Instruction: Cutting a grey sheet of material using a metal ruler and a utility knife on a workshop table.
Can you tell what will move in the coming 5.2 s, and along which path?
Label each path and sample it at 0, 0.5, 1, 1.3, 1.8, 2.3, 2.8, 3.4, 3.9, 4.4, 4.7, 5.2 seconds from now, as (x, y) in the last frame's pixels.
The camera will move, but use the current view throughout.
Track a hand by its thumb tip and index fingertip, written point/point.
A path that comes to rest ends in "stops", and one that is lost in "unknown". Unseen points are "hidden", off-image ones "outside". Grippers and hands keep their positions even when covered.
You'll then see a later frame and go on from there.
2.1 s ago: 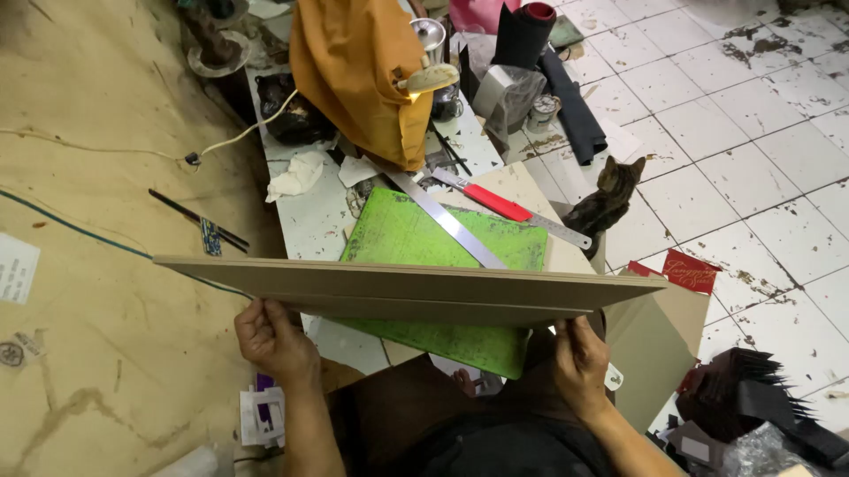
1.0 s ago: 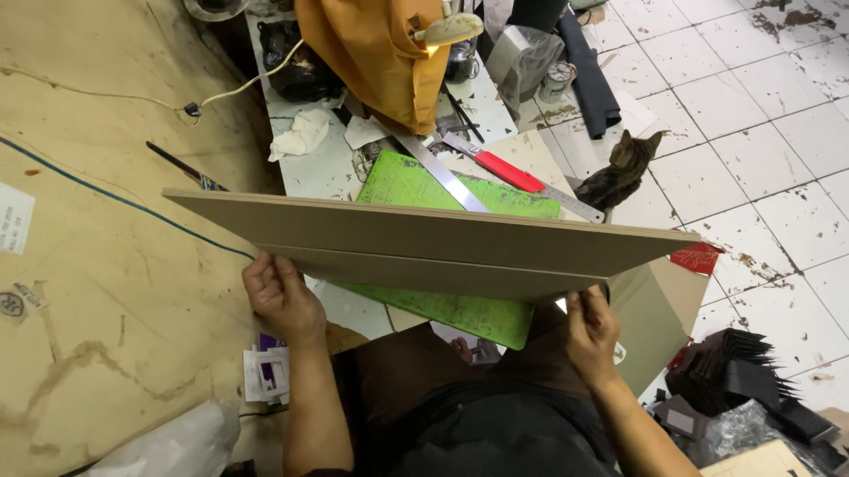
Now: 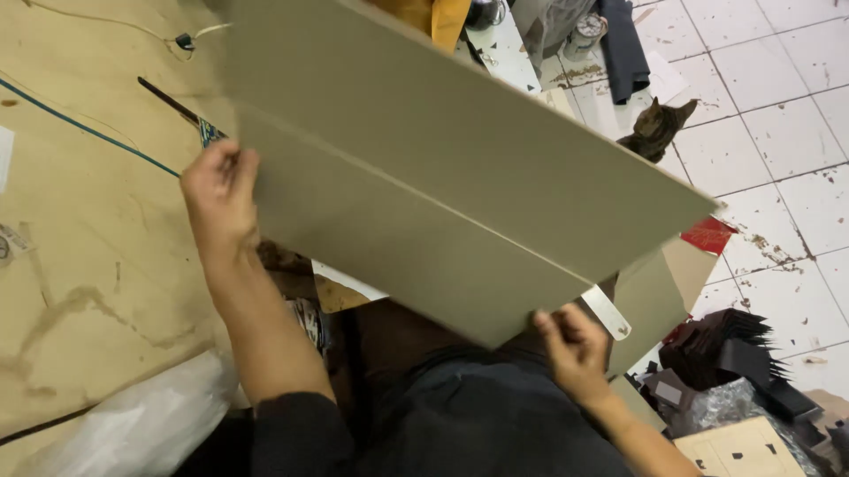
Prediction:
grey board sheet: (431, 179) (436, 244) (445, 233) (449, 227) (449, 224) (441, 210) stops
long metal ruler: (604, 310) (604, 310) (604, 310) (604, 310) (604, 310) (584, 291) (610, 313) (711, 314) (481, 217) (451, 206) (453, 198) (452, 197)
left hand: (251, 149)/(252, 162) (351, 152)/(347, 156) (372, 139)/(366, 146) (375, 131)/(368, 138) (377, 133)/(359, 108) (435, 191)/(411, 159) (436, 188)/(412, 156) (437, 185)/(415, 154) (433, 188)/(406, 157) (417, 164)/(398, 145) (420, 157)/(398, 130) (424, 157)/(401, 129)
right hand: (540, 316)/(551, 338) (493, 348)/(492, 359) (493, 337)/(490, 345) (490, 331)/(484, 340) (522, 339)/(516, 332) (588, 319)/(593, 283) outside/(772, 476) outside (586, 370)/(612, 355) (537, 345)/(554, 297) (531, 329)/(538, 284) (530, 326)/(531, 284)

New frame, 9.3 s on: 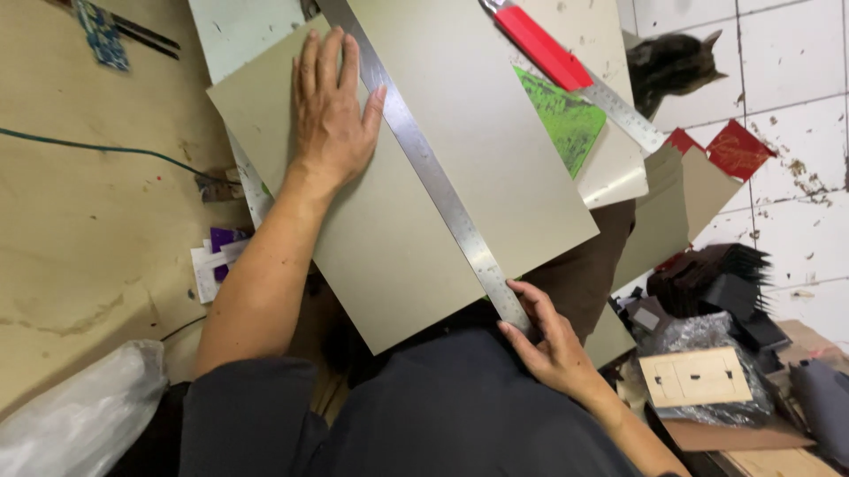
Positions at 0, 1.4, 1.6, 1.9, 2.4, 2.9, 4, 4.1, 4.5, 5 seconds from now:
red utility knife: (539, 45) (350, 14) outside outside (435, 162) (537, 320) outside outside (464, 208) (535, 318)
left hand: (383, 87)/(349, 38) (428, 181)/(363, 60) (428, 181)/(364, 60) (430, 181)/(368, 65) (439, 183)/(366, 54) (438, 177)/(366, 52) (430, 176)/(387, 63) (431, 173)/(392, 65) (439, 179)/(366, 55) (434, 175)/(360, 54)
right hand: (504, 327)/(508, 282) (415, 77)/(398, 33) (395, 55)/(379, 10) (390, 59)/(367, 15) (497, 235)/(456, 166) (567, 390)/(553, 331) (394, 58)/(368, 18) (399, 56)/(375, 28) (514, 274)/(488, 217) (561, 385)/(551, 327)

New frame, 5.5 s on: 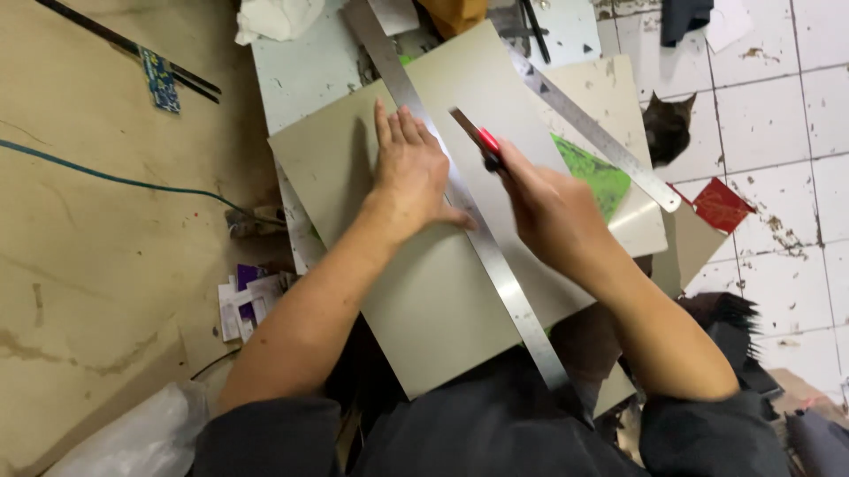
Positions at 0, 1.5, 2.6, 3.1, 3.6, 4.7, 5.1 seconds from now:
red utility knife: (488, 143) (570, 360) (426, 76) (467, 163) (568, 356) (423, 74) (444, 125)
right hand: (505, 177)/(491, 140) (602, 424)/(585, 369) (438, 110)/(427, 78) (498, 212)/(467, 157) (599, 422)/(582, 363) (449, 116)/(430, 78) (483, 166)/(446, 120)

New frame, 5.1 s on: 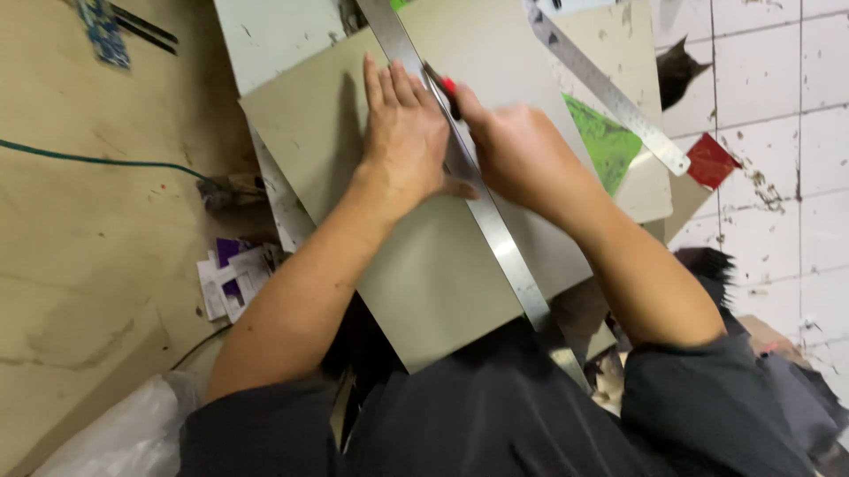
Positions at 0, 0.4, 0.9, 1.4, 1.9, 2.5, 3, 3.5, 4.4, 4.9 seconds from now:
long metal ruler: (471, 182) (463, 172) (462, 169) (470, 179) (462, 172) stops
red utility knife: (450, 90) (563, 311) (577, 339) (472, 81) (416, 28) (550, 280) (569, 330) (592, 327) (414, 22) (536, 254)
left hand: (479, 201)/(415, 77) (482, 198)/(413, 75) (475, 195)/(405, 73) (474, 201)/(412, 78) (478, 197)/(436, 89) (480, 196)/(406, 70) (477, 196)/(401, 66) (476, 197)/(408, 65) (478, 193)/(441, 77) (480, 193)/(410, 67)
right hand: (493, 139)/(452, 84) (592, 382)/(578, 319) (608, 411)/(591, 344) (492, 123)/(467, 79) (458, 84)/(422, 30) (584, 341)/(557, 275) (599, 399)/(583, 339) (632, 394)/(605, 334) (429, 78)/(422, 26) (584, 324)/(542, 249)

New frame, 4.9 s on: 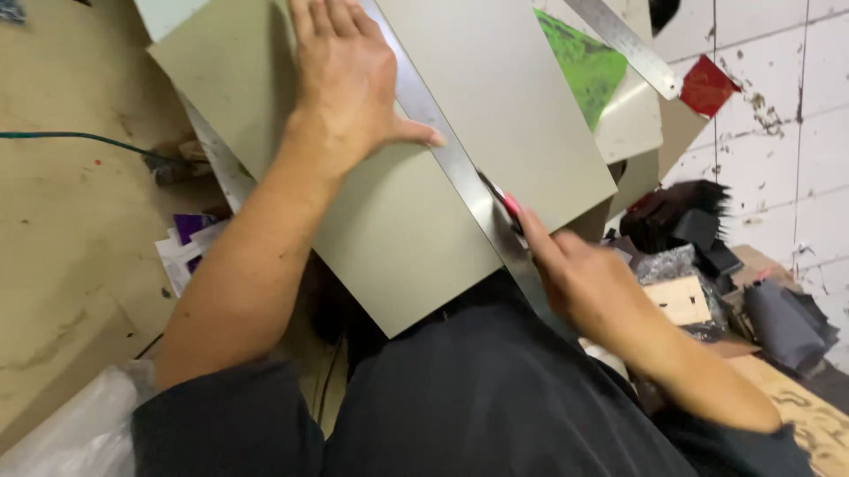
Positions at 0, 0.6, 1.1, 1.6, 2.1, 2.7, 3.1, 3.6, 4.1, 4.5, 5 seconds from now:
red utility knife: (512, 208) (556, 289) outside outside (501, 189) (559, 286) (515, 120) outside outside (528, 230) (570, 268)
left hand: (448, 144)/outside (446, 143)/outside (440, 143)/(353, 3) (439, 142)/(377, 9) (446, 143)/outside (442, 137)/outside (443, 141)/outside (437, 143)/(368, 0) (441, 141)/outside (446, 136)/outside (440, 135)/outside
right hand: (566, 278)/(517, 202) (585, 354)/(571, 292) (450, 47)/outside outside (544, 251)/(511, 187) (590, 351)/(573, 291) (562, 184)/(529, 119) outside (433, 49)/outside (586, 306)/(535, 225) (629, 339)/(585, 271)

